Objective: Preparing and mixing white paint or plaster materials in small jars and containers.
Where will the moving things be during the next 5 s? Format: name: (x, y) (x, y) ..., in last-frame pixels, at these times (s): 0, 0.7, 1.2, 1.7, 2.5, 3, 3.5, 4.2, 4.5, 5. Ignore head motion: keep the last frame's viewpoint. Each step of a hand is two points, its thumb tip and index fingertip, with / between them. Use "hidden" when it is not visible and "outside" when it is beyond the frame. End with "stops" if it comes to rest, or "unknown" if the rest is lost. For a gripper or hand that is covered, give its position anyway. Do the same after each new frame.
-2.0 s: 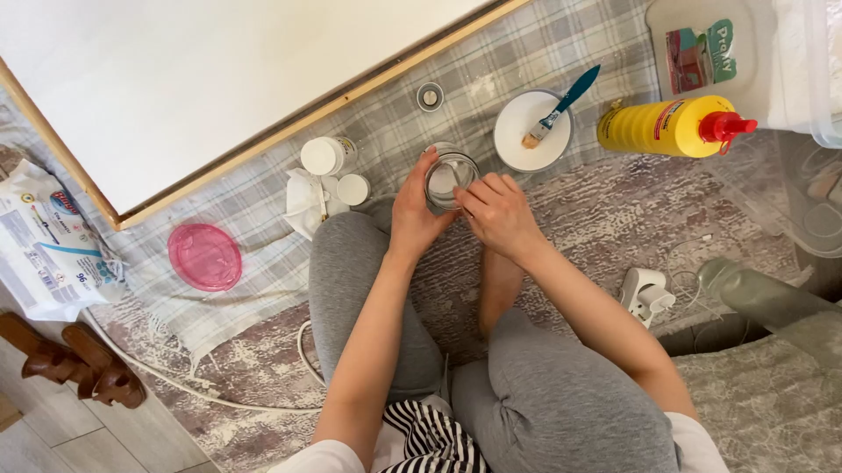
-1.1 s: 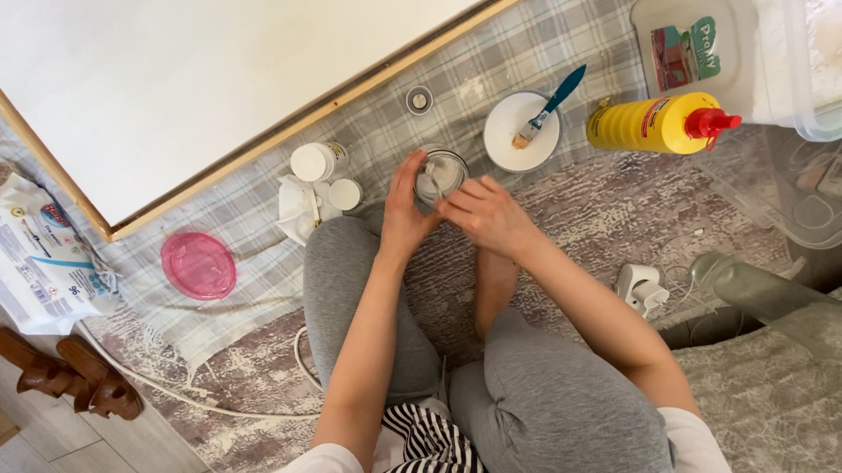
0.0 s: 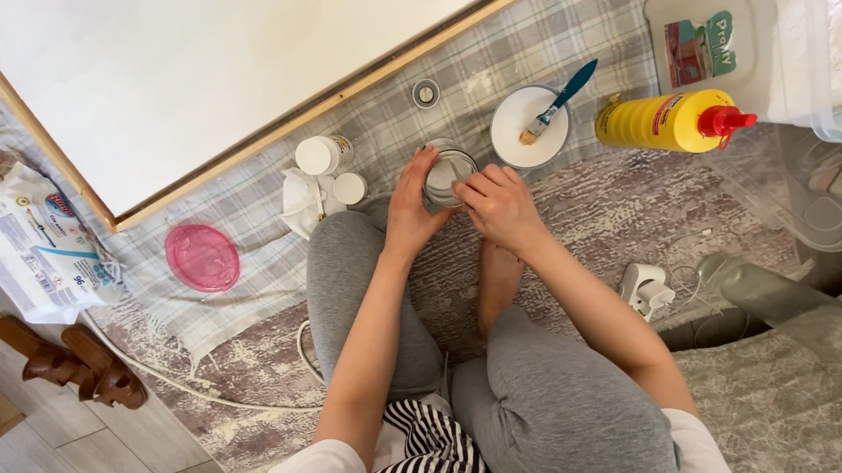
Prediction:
long metal spoon: (457, 175) (451, 179) (455, 195) (459, 174) (454, 185) (449, 178) (450, 193) (452, 176) (467, 173) (459, 170)
right hand: (462, 201)/(456, 187) (459, 205)/(452, 190) (456, 206)/(453, 195) (464, 203)/(456, 189) (458, 198)/(457, 191) (460, 204)/(453, 190) (466, 210)/(452, 197) (459, 181)/(459, 175) (474, 186)/(470, 174) (459, 185)/(458, 179)

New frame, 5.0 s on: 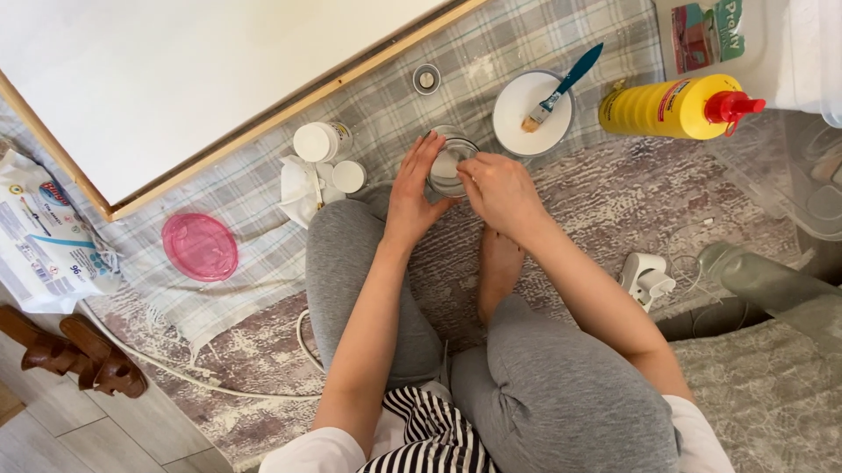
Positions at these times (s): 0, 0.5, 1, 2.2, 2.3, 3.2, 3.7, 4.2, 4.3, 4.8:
clear glass jar: (453, 163) (452, 162) (453, 162) (452, 159) (452, 159) (458, 155) (462, 155) (459, 163) (461, 170) (465, 192)
long metal spoon: (462, 160) (467, 163) (461, 160) (465, 162) (464, 167) (493, 169) (484, 171) (517, 190) (530, 198) (553, 226)
left hand: (458, 202)/(443, 139) (458, 201)/(442, 139) (459, 203)/(443, 139) (458, 199)/(440, 135) (458, 196)/(440, 135) (465, 196)/(445, 130) (471, 191)/(451, 130) (469, 198)/(453, 143) (471, 206)/(452, 153) (487, 227)/(453, 175)
right hand: (462, 176)/(461, 170) (474, 168)/(474, 164) (475, 186)/(460, 167) (472, 189)/(465, 173) (469, 188)/(466, 176) (507, 181)/(504, 168) (489, 179)/(486, 166) (556, 200)/(542, 189) (575, 211)/(563, 199) (621, 244)/(605, 227)

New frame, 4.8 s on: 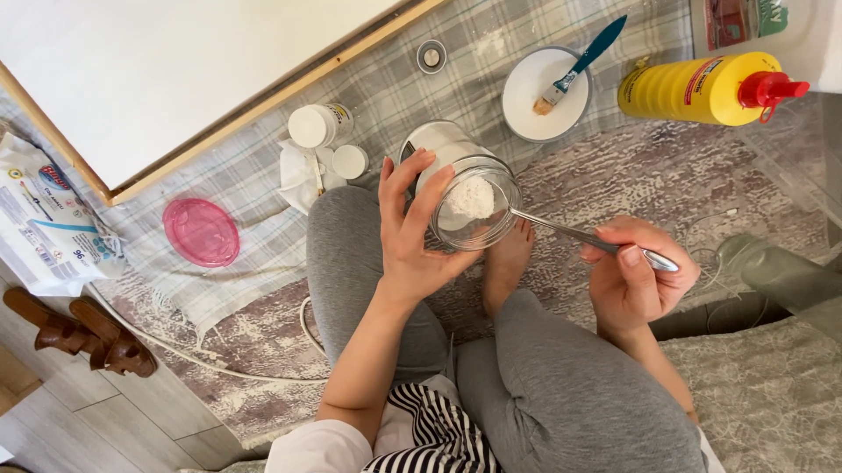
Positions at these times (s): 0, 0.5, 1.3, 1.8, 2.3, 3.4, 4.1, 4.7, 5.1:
clear glass jar: (464, 192) (467, 194) (470, 160) (468, 161) (468, 161) (460, 157) (456, 152) (459, 146) (458, 146)
long metal spoon: (559, 229) (559, 232) (481, 162) (479, 167) (473, 167) (472, 169) (469, 164) (487, 171) (501, 178)
left hand: (487, 228)/(451, 174) (491, 234)/(452, 175) (474, 191)/(460, 134) (470, 194)/(459, 134) (473, 189)/(458, 135) (466, 185)/(450, 131) (466, 183)/(442, 127) (479, 179)/(437, 118) (478, 178)/(438, 119)
right hand: (632, 251)/(615, 231) (633, 253)/(614, 236) (495, 195)/(482, 170) (505, 209)/(482, 181) (484, 185)/(482, 173) (475, 191)/(474, 178) (485, 192)/(484, 178) (514, 216)/(511, 200) (534, 209)/(533, 198)

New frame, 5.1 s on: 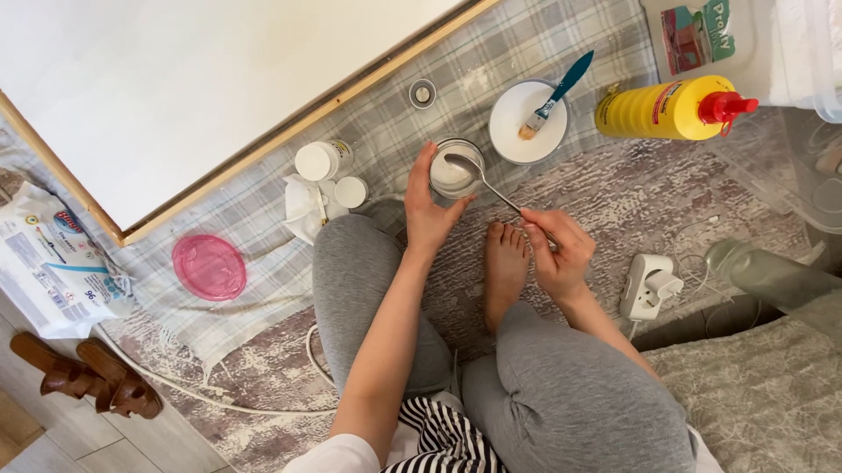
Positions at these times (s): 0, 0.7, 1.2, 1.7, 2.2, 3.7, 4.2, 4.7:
clear glass jar: (455, 168) (427, 181) (415, 172) (416, 167) (420, 167) (436, 147) stops
long metal spoon: (497, 194) (619, 159) outside outside (821, 75) (839, 66) (822, 12) outside
left hand: (476, 196)/(435, 145) (450, 200)/(401, 160) (434, 194)/(387, 150) (437, 190)/(390, 149) (441, 190)/(393, 149) (456, 174)/(410, 124) stops
right hand: (530, 220)/(528, 210) (699, 206)/(687, 191) outside outside outside (830, 133)/(836, 116) outside outside

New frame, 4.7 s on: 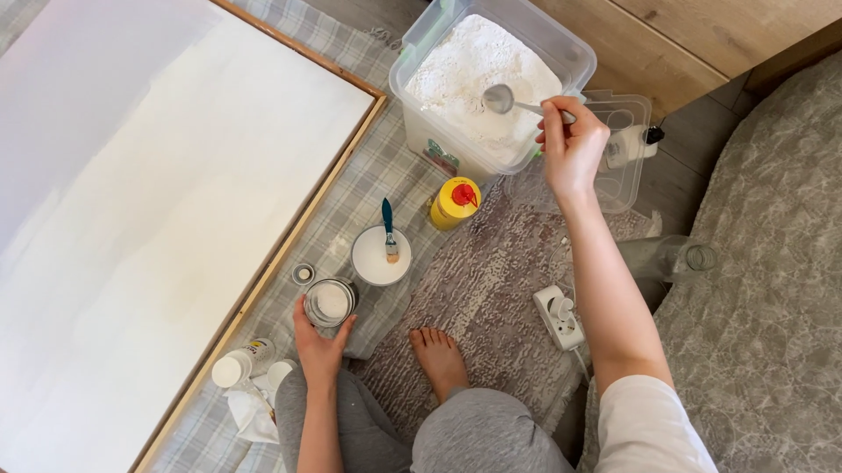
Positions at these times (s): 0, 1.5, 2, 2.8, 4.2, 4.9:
clear glass jar: (330, 302) (330, 300) (343, 291) (352, 271) stops
white paint bottle with black flip cap: (630, 145) (630, 145) (630, 145) (630, 145) (710, 105) (441, 306)
left hand: (354, 317)/(303, 294) (353, 315)/(302, 292) (369, 306)/(321, 280) (365, 303)/(303, 277) (358, 327)/(295, 316) (447, 337)/(399, 302)
right hand: (548, 103)/(542, 106) (534, 86)/(535, 97) (571, 111)/(566, 105) (583, 193)/(596, 179) (746, 88)/(758, 77) (492, 312)/(455, 305)

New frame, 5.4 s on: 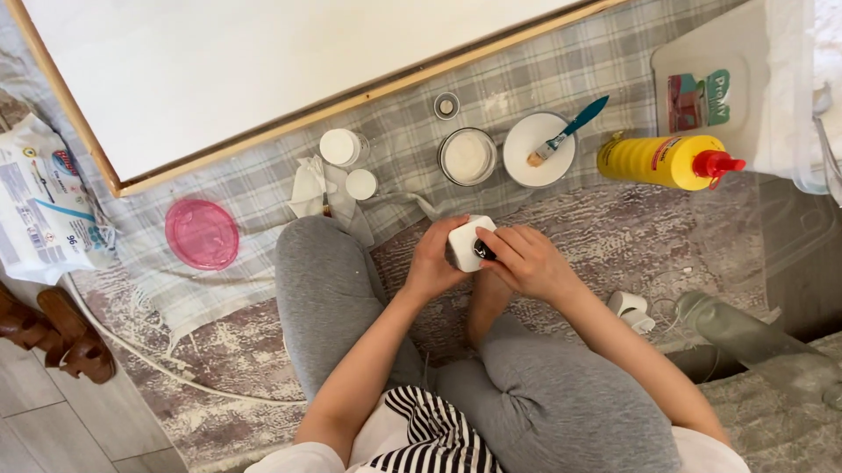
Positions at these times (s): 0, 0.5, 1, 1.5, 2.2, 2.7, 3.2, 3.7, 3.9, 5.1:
white paint bottle with black flip cap: (472, 244) (479, 245) (469, 238) (457, 227) (464, 230) (485, 231) (553, 234) (507, 236) (533, 220) (416, 176)
left hand: (479, 262)/(466, 220) (486, 265)/(475, 224) (479, 260)/(465, 218) (477, 246)/(458, 210) (477, 244)/(461, 206) (497, 254)/(480, 202) (533, 295)/(520, 216) (512, 272)/(497, 212) (534, 259)/(523, 196) (431, 190)/(394, 155)
right hand: (483, 265)/(479, 233) (484, 266)/(489, 240) (473, 261)/(477, 231) (464, 239)/(466, 216) (495, 212)/(480, 213) (498, 251)/(487, 207) (543, 242)/(510, 205) (577, 228)/(525, 193) (601, 219)/(545, 180) (693, 326)/(696, 346)

